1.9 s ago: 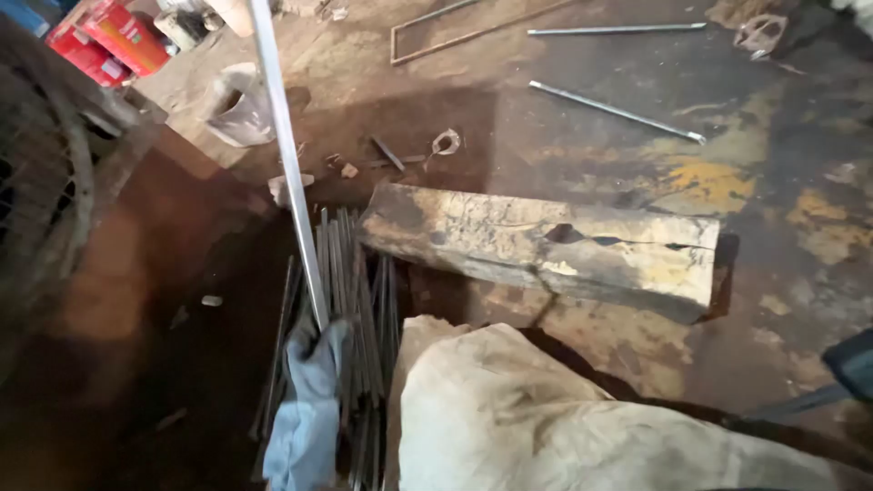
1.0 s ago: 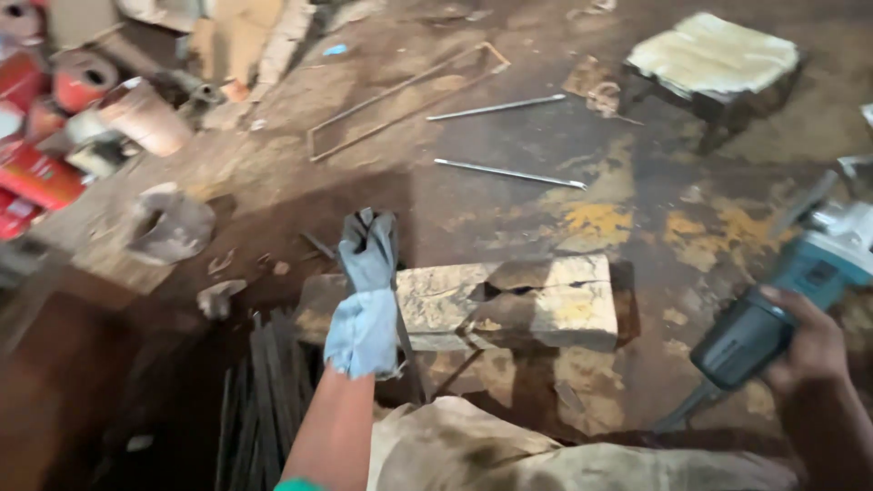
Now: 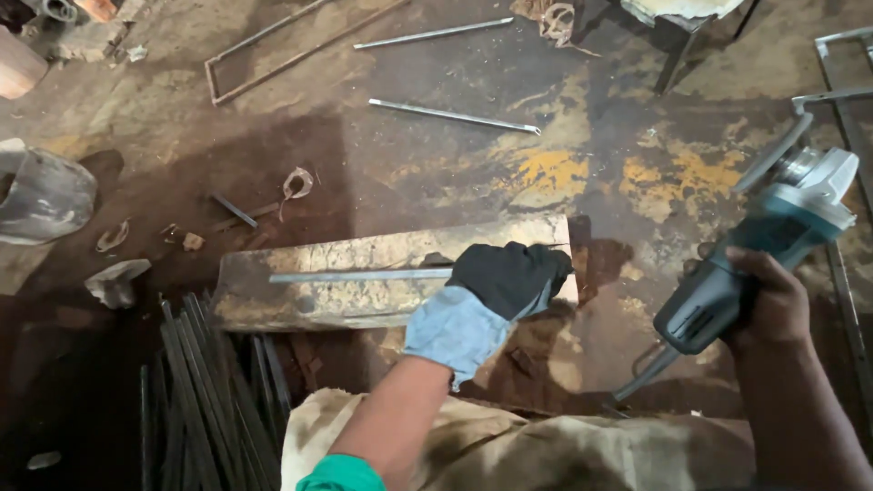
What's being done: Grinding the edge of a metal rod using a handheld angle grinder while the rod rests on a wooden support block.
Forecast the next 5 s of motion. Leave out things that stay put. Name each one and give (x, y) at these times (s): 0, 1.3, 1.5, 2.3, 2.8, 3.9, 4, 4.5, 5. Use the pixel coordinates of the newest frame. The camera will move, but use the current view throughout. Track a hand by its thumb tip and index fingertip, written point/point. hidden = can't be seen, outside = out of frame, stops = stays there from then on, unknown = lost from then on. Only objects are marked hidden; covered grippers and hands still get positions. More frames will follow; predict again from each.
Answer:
square metal rod: (417, 274) (433, 283) (437, 289) stops
teal angle grinder: (757, 245) (721, 251) (728, 250) (724, 277) (711, 310) (706, 297) (697, 294) (680, 294) (695, 285)
left hand: (548, 271)/(546, 268) (506, 291)/(472, 237) (512, 309)/(474, 246) (497, 286)/(490, 251) (496, 282)/(497, 262) (500, 283)/(500, 263) (499, 282)/(500, 261) (500, 282)/(501, 260) (513, 306)/(497, 255)
right hand: (740, 255)/(725, 252) (709, 301)/(753, 267) (707, 300)/(749, 268) (716, 315)/(744, 276) (706, 337)/(712, 315) (696, 330)/(723, 300) (685, 330)/(714, 296) (676, 330)/(708, 306) (683, 320)/(716, 279)

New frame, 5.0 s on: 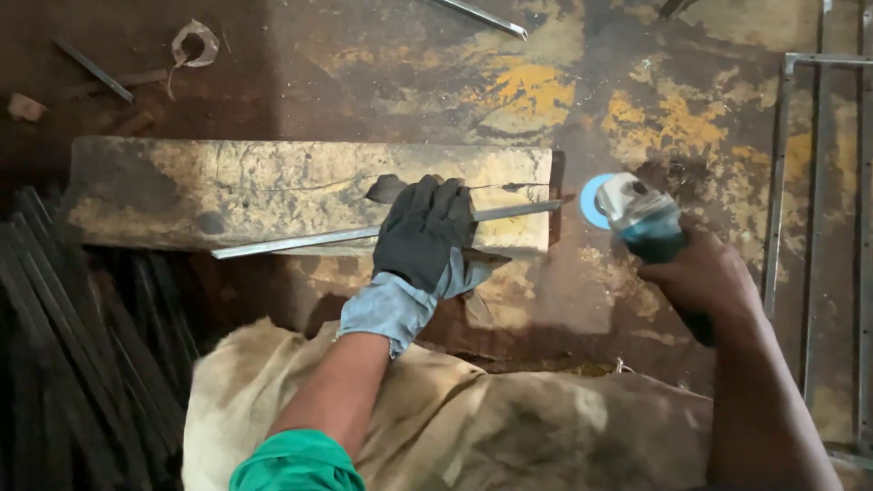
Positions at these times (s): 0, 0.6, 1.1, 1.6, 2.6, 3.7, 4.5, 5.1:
square metal rod: (387, 229) (388, 231) (389, 228) (389, 229) (390, 214) (388, 199) (376, 198) (390, 211)
teal angle grinder: (653, 237) (618, 219) (616, 217) (615, 216) (658, 239) stops
left hand: (474, 253)/(462, 190) (464, 239)/(462, 189) (467, 246)/(464, 194) (461, 235)/(466, 190) (490, 249)/(468, 164) (473, 192)/(455, 135) (432, 196)/(419, 157) (441, 197)/(430, 167)
right hand: (638, 273)/(670, 232) (611, 255)/(649, 210) (610, 255)/(638, 213) (612, 255)/(644, 216) (647, 274)/(687, 224) (649, 271)/(684, 231) (649, 275)/(680, 241) (649, 275)/(686, 237)

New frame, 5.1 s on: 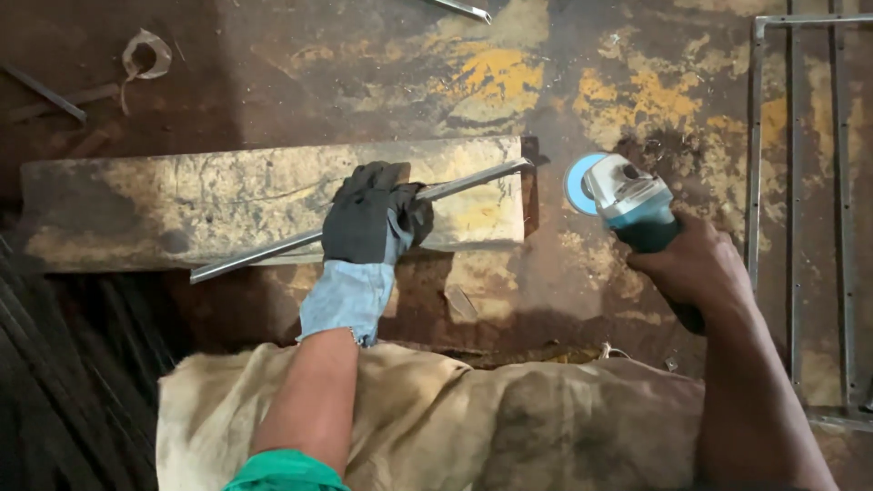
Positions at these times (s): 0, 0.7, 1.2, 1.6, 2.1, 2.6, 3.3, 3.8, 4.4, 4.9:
square metal rod: (363, 220) (373, 224) (367, 227) (368, 227) (371, 229) (375, 227) (375, 226) (370, 231) (384, 228) (376, 234)
teal angle grinder: (641, 222) (642, 227) (624, 233) (632, 238) (627, 239) (628, 232) (613, 219) (590, 205) (611, 194) (574, 192)
left hand: (414, 201)/(400, 171) (417, 211)/(419, 177) (462, 254)/(429, 178) (459, 250)/(428, 168) (461, 258)/(429, 171) (447, 236)/(431, 172) (445, 238)/(435, 179) (470, 263)/(435, 184) (466, 284)/(436, 193) (464, 284)/(432, 192)
right hand: (631, 265)/(668, 223) (631, 265)/(660, 231) (615, 270)/(647, 236) (623, 275)/(653, 250) (620, 274)/(650, 253) (620, 267)/(648, 244) (611, 255)/(642, 235) (590, 242)/(623, 227) (606, 234)/(636, 219) (582, 227)/(602, 204)

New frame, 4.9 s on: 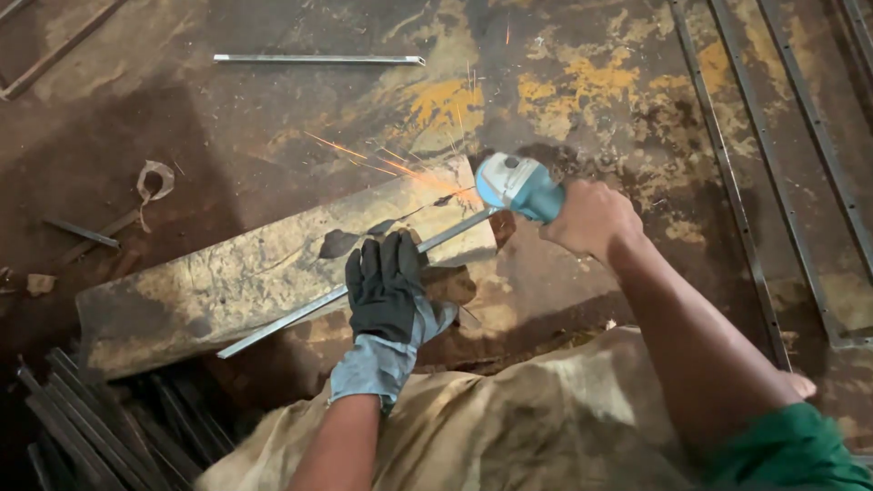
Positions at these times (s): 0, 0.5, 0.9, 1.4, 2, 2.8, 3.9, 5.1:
square metal rod: (362, 282) (361, 273) (354, 264) (349, 264) (339, 264) (341, 268) (337, 267) (345, 264)
teal angle grinder: (537, 198) (580, 186) (601, 195) (602, 200) (573, 211) (554, 205) (565, 205) (574, 208)
left hand: (454, 308)/(403, 232) (435, 273)/(396, 217) (433, 264)/(385, 201) (403, 244)/(390, 211) (402, 250)/(395, 220) (403, 242)/(390, 214) stops
right hand: (551, 229)/(570, 202) (585, 224)/(612, 201) (603, 235)/(635, 205) (597, 240)/(624, 199) (580, 245)/(598, 209) (560, 239)/(586, 201) (569, 247)/(594, 208) (580, 243)/(600, 201)

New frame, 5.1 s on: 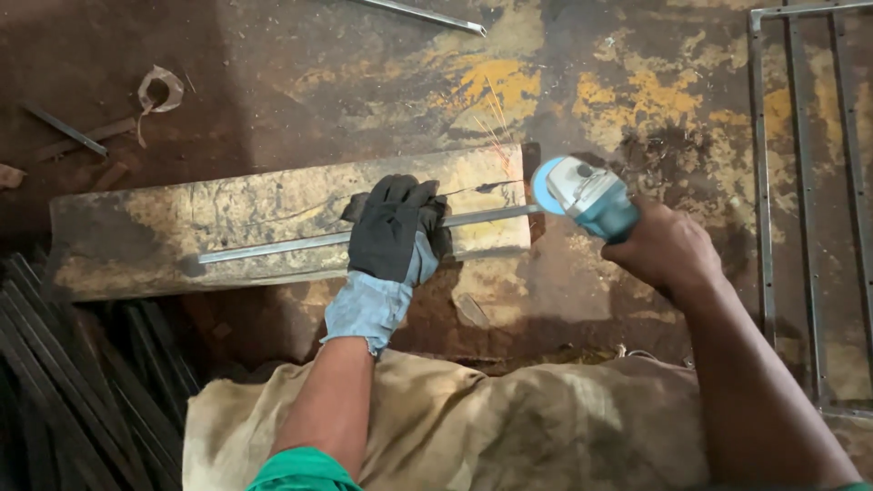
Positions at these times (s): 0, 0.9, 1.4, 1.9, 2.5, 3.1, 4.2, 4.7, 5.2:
square metal rod: (370, 233) (368, 239) (364, 243) (365, 244) (366, 243) (373, 238) (183, 271) (284, 238) (296, 231)
teal angle grinder: (607, 217) (645, 227) (640, 238) (626, 248) (620, 236) (603, 235) (672, 182) (657, 183) (661, 181)
left hand: (431, 217)/(431, 186) (428, 216)/(425, 187) (427, 220)/(418, 190) (430, 224)/(422, 193) (437, 223)/(428, 195) (415, 223)/(412, 196) (280, 214)/(274, 196) (210, 212)/(220, 203) (210, 231)/(202, 204)
right hand: (608, 253)/(634, 215) (637, 255)/(656, 234) (642, 258)/(618, 246) (624, 259)/(613, 267) (620, 271)/(649, 238) (603, 275)/(623, 248) (643, 204)/(648, 188) (629, 206)/(637, 190) (632, 202)/(642, 186)

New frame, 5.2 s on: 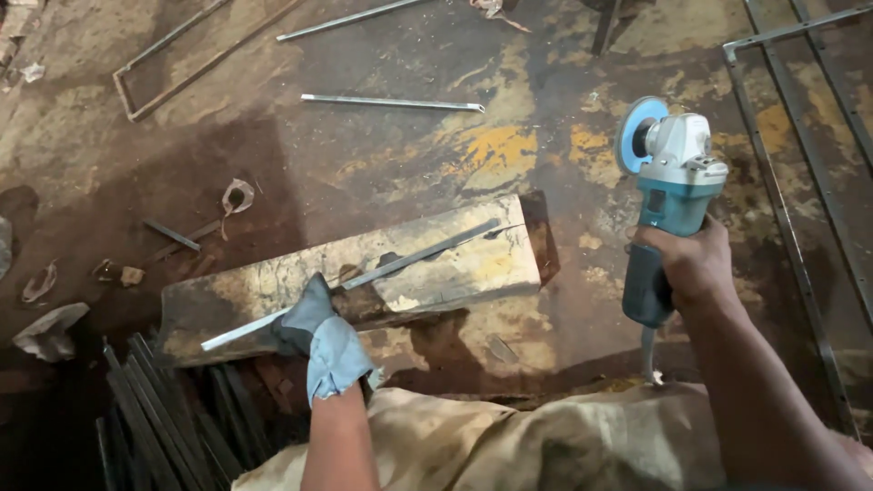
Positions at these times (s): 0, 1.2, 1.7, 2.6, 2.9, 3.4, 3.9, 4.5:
square metal rod: (352, 284) (393, 275) (408, 291) (393, 301) stops
teal angle grinder: (670, 207) hidden (726, 225) (670, 270) (651, 275) (649, 273) (649, 270) (624, 264)
left hand: (287, 286)/(284, 267) (420, 268)/(404, 244) (447, 300)/(416, 258) (462, 303)/(426, 251) (468, 311)/(431, 252) (467, 308)/(430, 250) (468, 312)/(430, 252) (470, 316)/(430, 252)

